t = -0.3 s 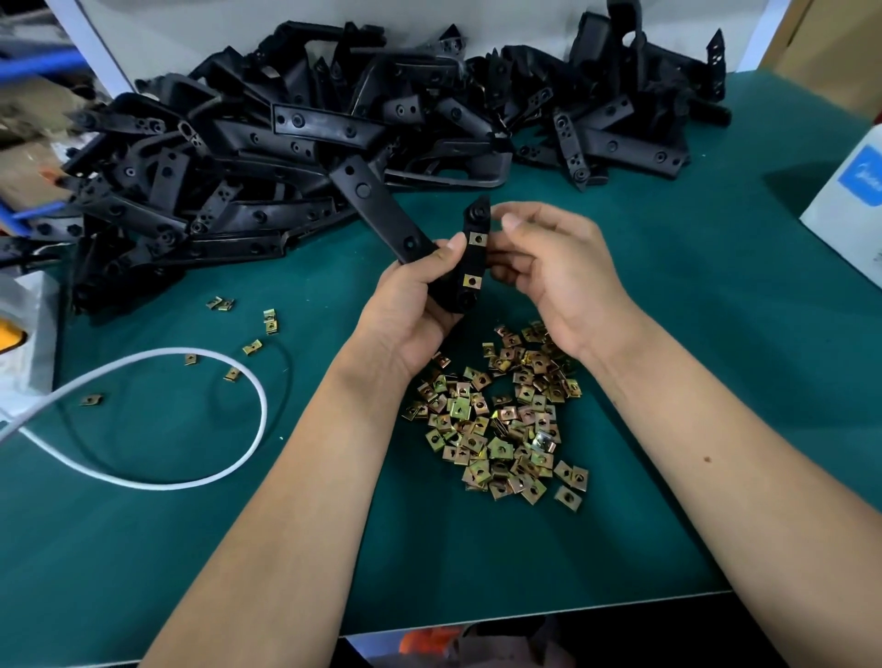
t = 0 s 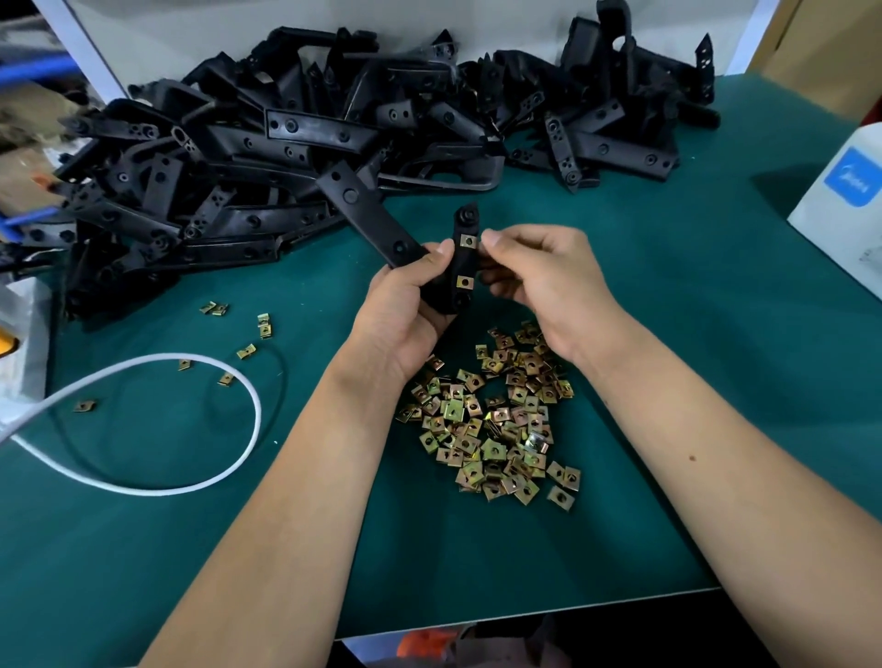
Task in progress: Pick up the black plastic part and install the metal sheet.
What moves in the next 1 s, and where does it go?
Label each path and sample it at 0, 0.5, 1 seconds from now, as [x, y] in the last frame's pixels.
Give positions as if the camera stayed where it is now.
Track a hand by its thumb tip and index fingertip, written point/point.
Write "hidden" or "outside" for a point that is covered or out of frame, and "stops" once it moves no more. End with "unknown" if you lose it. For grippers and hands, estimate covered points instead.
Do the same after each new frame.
black angled plastic part with metal clips: [408, 255] [576, 225] outside
left hand: [457, 251]/[452, 249] [627, 237]/[612, 233] outside
right hand: [486, 241]/[477, 252] [654, 216]/[638, 264] outside

